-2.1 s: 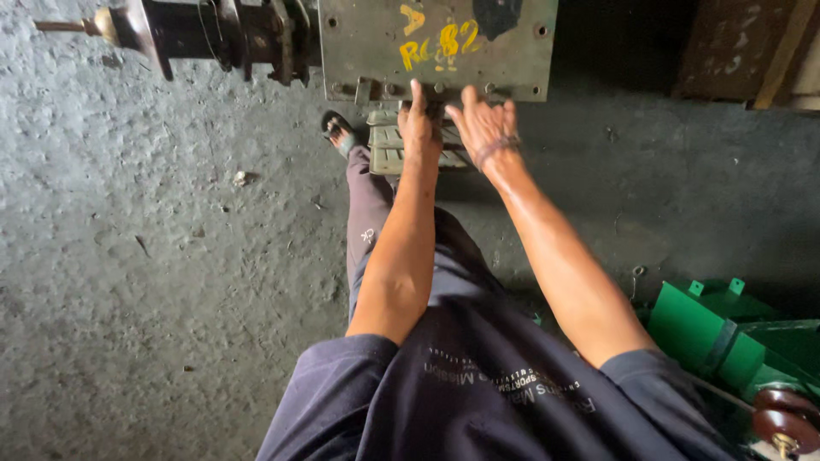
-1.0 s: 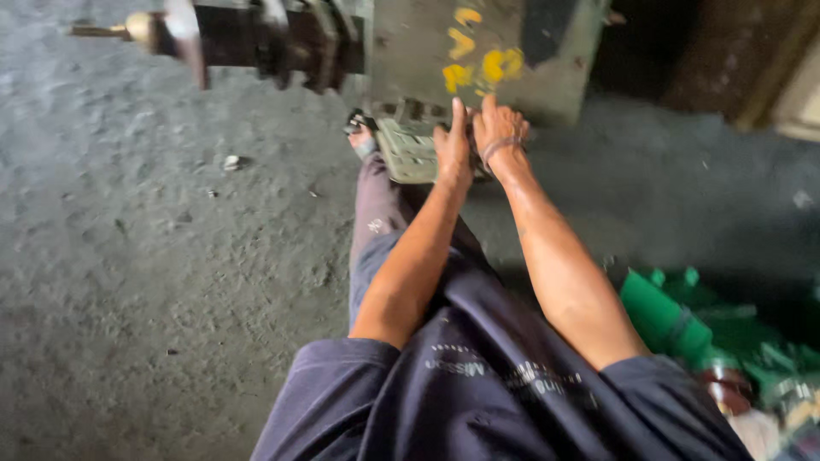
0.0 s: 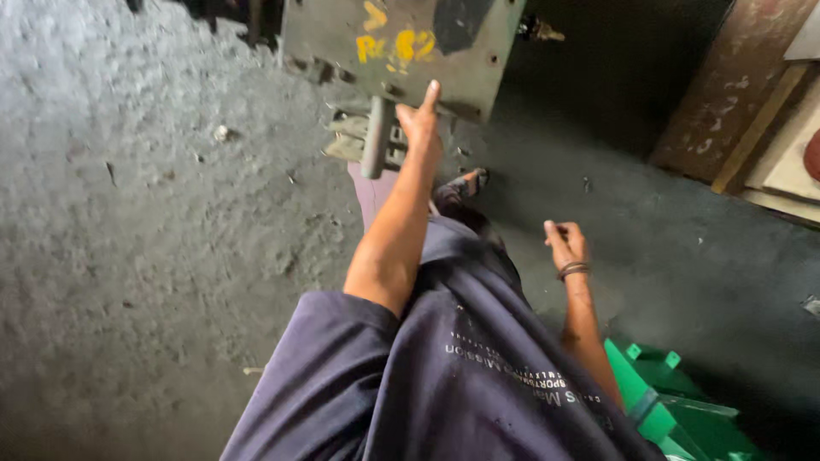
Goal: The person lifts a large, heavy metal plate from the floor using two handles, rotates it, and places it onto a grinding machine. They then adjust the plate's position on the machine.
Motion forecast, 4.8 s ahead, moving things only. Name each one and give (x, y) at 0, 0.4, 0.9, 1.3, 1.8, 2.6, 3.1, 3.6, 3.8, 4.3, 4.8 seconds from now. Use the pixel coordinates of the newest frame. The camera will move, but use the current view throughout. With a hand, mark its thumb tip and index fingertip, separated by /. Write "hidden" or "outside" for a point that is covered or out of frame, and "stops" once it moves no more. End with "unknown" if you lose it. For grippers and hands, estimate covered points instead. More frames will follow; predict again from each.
left hand: (438, 72)/(418, 84) (430, 69)/(404, 80) (438, 96)/(434, 83) (452, 89)/(455, 86) (452, 96)/(454, 98) (447, 91)/(449, 89) (449, 89)/(457, 85) (449, 94)/(454, 91) (452, 98)/(454, 108) (431, 104)/(454, 100) (447, 92)/(429, 104)
right hand: (545, 226)/(552, 231) (560, 246)/(572, 253) (437, 93)/(457, 77) (445, 86)/(463, 76) (447, 94)/(456, 89) (431, 85)/(455, 86) (435, 87)/(457, 91) (437, 85)/(461, 92) (442, 88)/(466, 99) (476, 94)/(494, 108) (587, 200)/(601, 209)

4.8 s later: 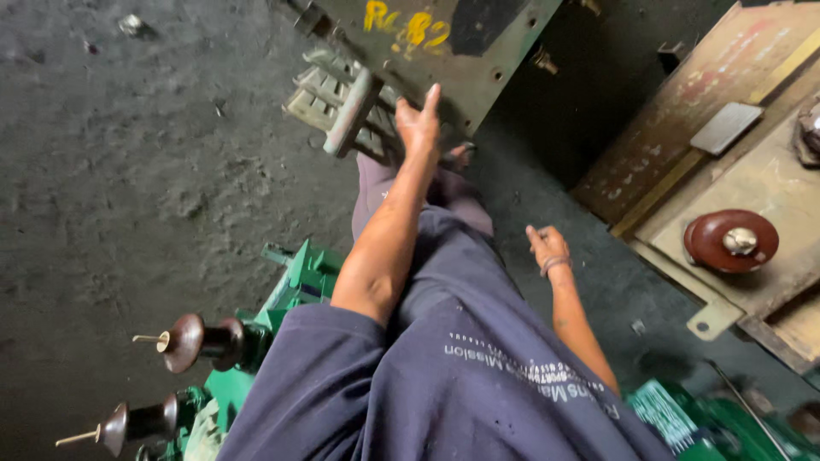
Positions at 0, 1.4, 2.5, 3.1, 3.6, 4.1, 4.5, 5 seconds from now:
left hand: (436, 87)/(410, 90) outside outside outside outside outside outside outside
right hand: (527, 224)/(535, 235) (659, 69)/(665, 72) outside outside outside outside outside outside

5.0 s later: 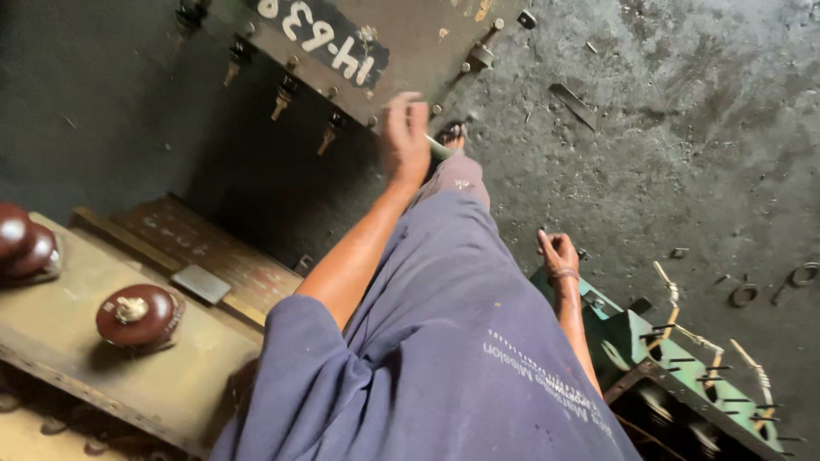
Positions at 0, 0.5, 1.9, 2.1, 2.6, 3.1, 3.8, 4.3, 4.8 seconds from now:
left hand: (423, 107)/(416, 100) (434, 98)/(459, 113) (430, 109)/(438, 127) (449, 106)/(453, 127) (468, 103)/(476, 122) (398, 115)/(393, 130) (364, 85)/(369, 97) (314, 52)/(322, 73) (265, 18)/(271, 50)
right hand: (538, 229)/(544, 239) (614, 205)/(627, 217) outside outside outside outside outside outside outside

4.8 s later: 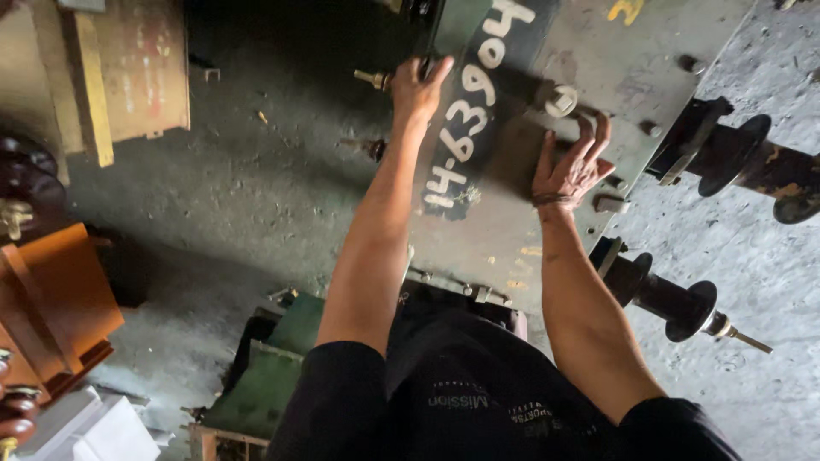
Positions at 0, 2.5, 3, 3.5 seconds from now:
right hand: (549, 134)/(584, 117) (508, 156)/(541, 140) (519, 144)/(553, 124) unknown

